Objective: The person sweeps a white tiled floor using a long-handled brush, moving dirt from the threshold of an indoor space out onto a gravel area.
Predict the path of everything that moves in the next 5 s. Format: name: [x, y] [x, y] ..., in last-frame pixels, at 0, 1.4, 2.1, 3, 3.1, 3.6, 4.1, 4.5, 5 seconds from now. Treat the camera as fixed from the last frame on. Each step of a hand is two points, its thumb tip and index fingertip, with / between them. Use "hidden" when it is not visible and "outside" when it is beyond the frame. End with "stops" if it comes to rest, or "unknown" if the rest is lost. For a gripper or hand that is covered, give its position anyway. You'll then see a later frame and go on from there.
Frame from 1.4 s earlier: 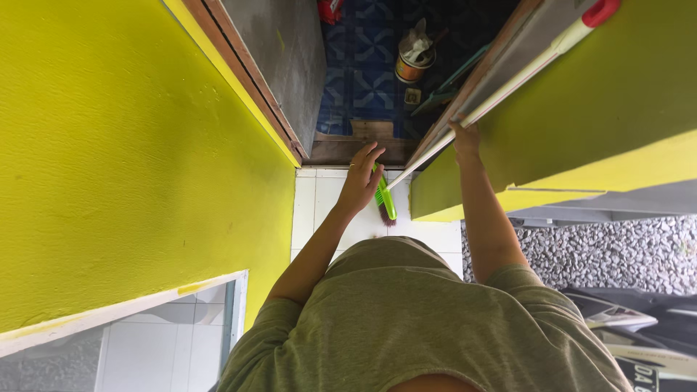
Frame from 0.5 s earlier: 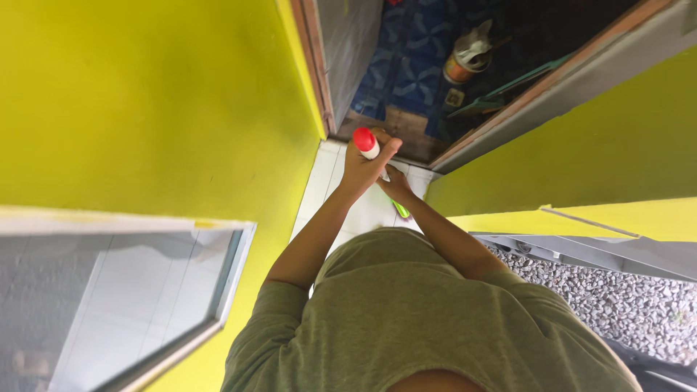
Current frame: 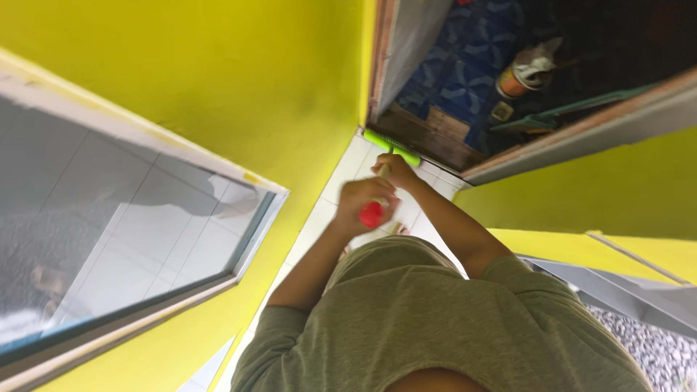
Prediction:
green broom with red-tipped white handle: [383, 174] [333, 240] [324, 251] [337, 261] [362, 240] [380, 280] [408, 293] [424, 288] [395, 321]
left hand: [400, 202]/[393, 198] [331, 271]/[318, 283] [322, 291]/[307, 300] [315, 321]/[305, 324] [355, 295]/[349, 295] [380, 344]/[373, 343] [432, 357]/[421, 361] [441, 374]/[429, 373] outside
right hand: [370, 171]/[380, 171] [336, 229]/[339, 230] [328, 236]/[336, 235] [350, 235]/[353, 231] [369, 217]/[373, 212] [381, 251]/[384, 248] [399, 271]/[398, 271] [416, 252]/[416, 250] [386, 289]/[388, 291]

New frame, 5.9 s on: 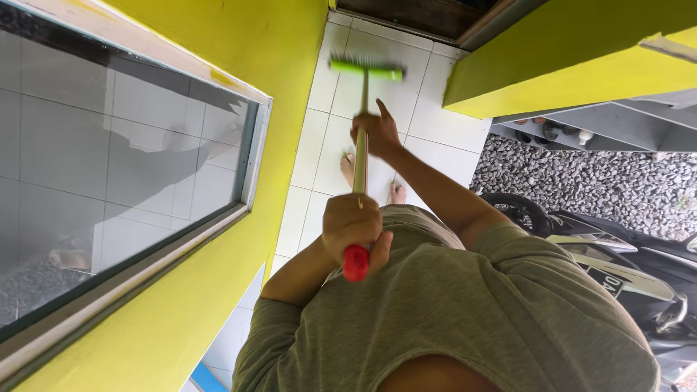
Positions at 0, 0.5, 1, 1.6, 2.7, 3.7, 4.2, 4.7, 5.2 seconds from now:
green broom with red-tipped white handle: [360, 161] [345, 130] [345, 90] [331, 134] [392, 130] [435, 137] [475, 111] [477, 140] [486, 154]
left hand: [387, 226]/[369, 237] [367, 174]/[348, 185] [355, 145]/[344, 150] [347, 170]/[328, 177] [455, 182]/[428, 182] [513, 190]/[492, 190] [527, 174]/[520, 178] [561, 187]/[543, 191] [555, 235]/[549, 235]
right hand: [355, 132]/[359, 132] [340, 122]/[343, 122] [341, 80]/[346, 78] [328, 132]/[336, 132] [377, 132]/[382, 134] [410, 134]/[413, 136] [449, 87]/[447, 89] [439, 127]/[442, 129] [446, 129]/[452, 131]

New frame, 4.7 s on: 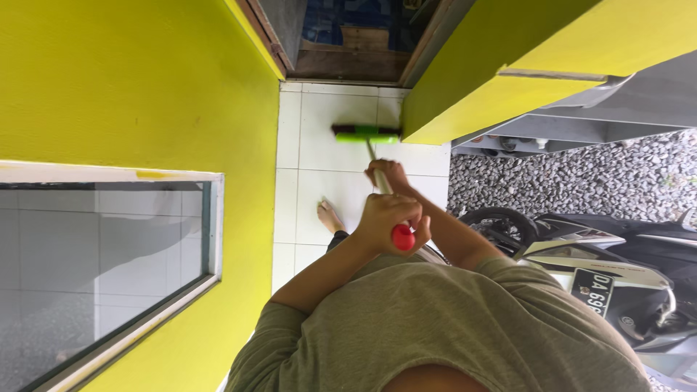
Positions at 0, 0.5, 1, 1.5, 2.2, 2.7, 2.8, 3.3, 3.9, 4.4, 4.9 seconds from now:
green broom with red-tipped white handle: [382, 182] [386, 195] [361, 189] [320, 229] [278, 224] [262, 208] [268, 190] [270, 237] [322, 209] [329, 258] [350, 240]
left hand: [424, 219]/[408, 226] [421, 266]/[411, 268] [384, 238]/[371, 247] [311, 310]/[302, 314] [272, 278]/[260, 286] [252, 281]/[238, 289] [265, 255]/[253, 261] [266, 299]/[251, 309] [332, 282]/[319, 286] [342, 344]/[321, 346] [367, 326]/[348, 333]
right hand: [367, 172]/[371, 173] [369, 173]/[375, 173] [351, 178]/[356, 175] [325, 206]/[333, 202] [288, 209]/[292, 207] [273, 183]/[276, 180] [278, 171]/[278, 163] [283, 220]/[285, 217] [328, 181]/[325, 179] [334, 228]/[335, 227] [347, 203]/[348, 202]

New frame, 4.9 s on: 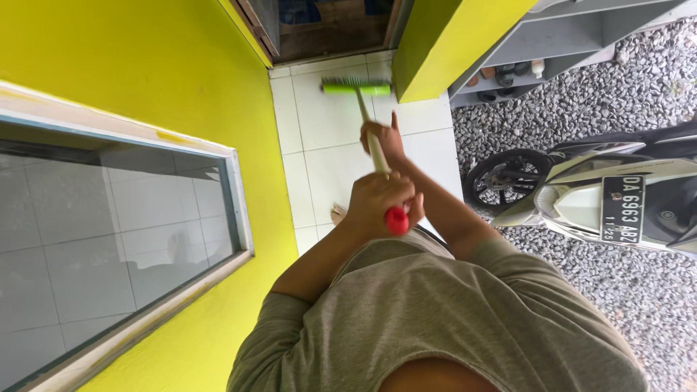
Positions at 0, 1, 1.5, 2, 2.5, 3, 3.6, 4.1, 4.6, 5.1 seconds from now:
green broom with red-tipped white handle: [377, 150] [381, 181] [376, 180] [441, 146] [420, 160] [365, 167] [459, 132] [423, 143] [340, 171] [416, 145]
left hand: [418, 194]/[401, 205] [423, 212]/[415, 223] [460, 195]/[451, 177] [475, 171]/[465, 154] [419, 172]/[412, 169] [483, 165]/[483, 136] [492, 158]/[492, 129] [415, 157]/[409, 145] [446, 174]/[435, 161] [443, 142]/[434, 128]
right hand: [363, 136]/[363, 134] [359, 177]/[367, 174] [348, 189]/[351, 179] [417, 155]/[418, 147] [411, 160]/[415, 157] [360, 163]/[354, 160] [414, 136]/[412, 125] [414, 147]/[410, 143] [346, 191]/[337, 179] [391, 136]/[391, 124]

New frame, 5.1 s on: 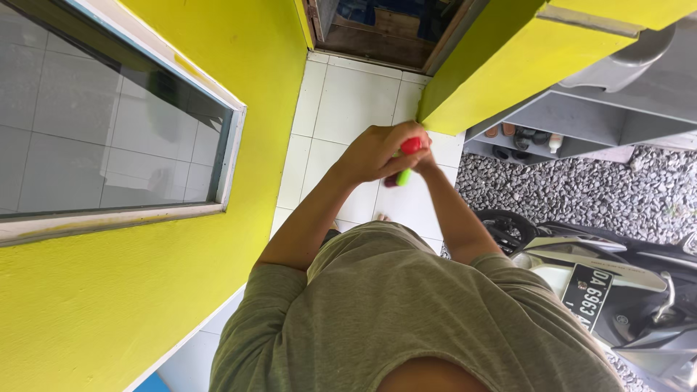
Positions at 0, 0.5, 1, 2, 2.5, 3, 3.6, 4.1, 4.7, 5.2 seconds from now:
green broom with red-tipped white handle: [407, 159] [404, 161] [335, 171] [373, 163] [324, 152] [399, 153] [354, 161] [314, 158] [386, 157] [368, 164]
left hand: [424, 155]/[421, 140] [374, 155]/[375, 148] [411, 211]/[410, 195] [338, 159]/[339, 149] [414, 187]/[412, 169] [408, 143]/[409, 120] [295, 133]/[283, 127] [388, 158]/[372, 162] [372, 139]/[369, 135] [317, 131]/[312, 127]
right hand: [392, 147]/[396, 136] [401, 165]/[403, 159] [327, 175]/[321, 163] [374, 169]/[380, 164] [332, 162]/[337, 151] [387, 153]/[391, 134] [365, 172]/[363, 163] [315, 171]/[318, 165] [382, 165]/[385, 161] [372, 175]/[377, 165]

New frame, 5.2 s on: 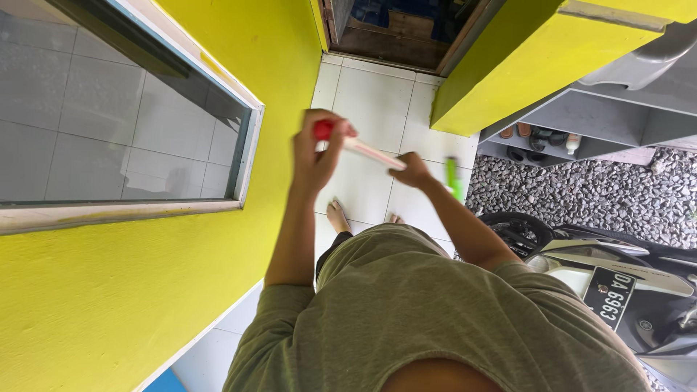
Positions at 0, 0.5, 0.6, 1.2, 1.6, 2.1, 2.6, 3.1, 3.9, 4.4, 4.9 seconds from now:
green broom with red-tipped white handle: [388, 160] [348, 129] [367, 130] [431, 149] [425, 182] [358, 222] [386, 226] [427, 241] [301, 284] [377, 273] [416, 275]
left hand: [343, 124]/[338, 120] [443, 142]/[432, 129] [444, 142]/[433, 128] [420, 132]/[417, 124] [386, 178]/[386, 168] [457, 270]/[445, 252] [435, 283]/[430, 261] [408, 270]/[405, 263] [374, 354]/[354, 357] [386, 321]/[375, 310] [393, 302]/[388, 299]
right hand: [389, 173]/[393, 163] [356, 156]/[358, 140] [371, 147]/[375, 130] [422, 163]/[427, 157] [421, 187]/[422, 179] [347, 233]/[353, 225] [373, 225]/[375, 216] [421, 229]/[420, 222] [309, 276]/[316, 269] [362, 248]/[366, 238] [410, 258]/[412, 249]

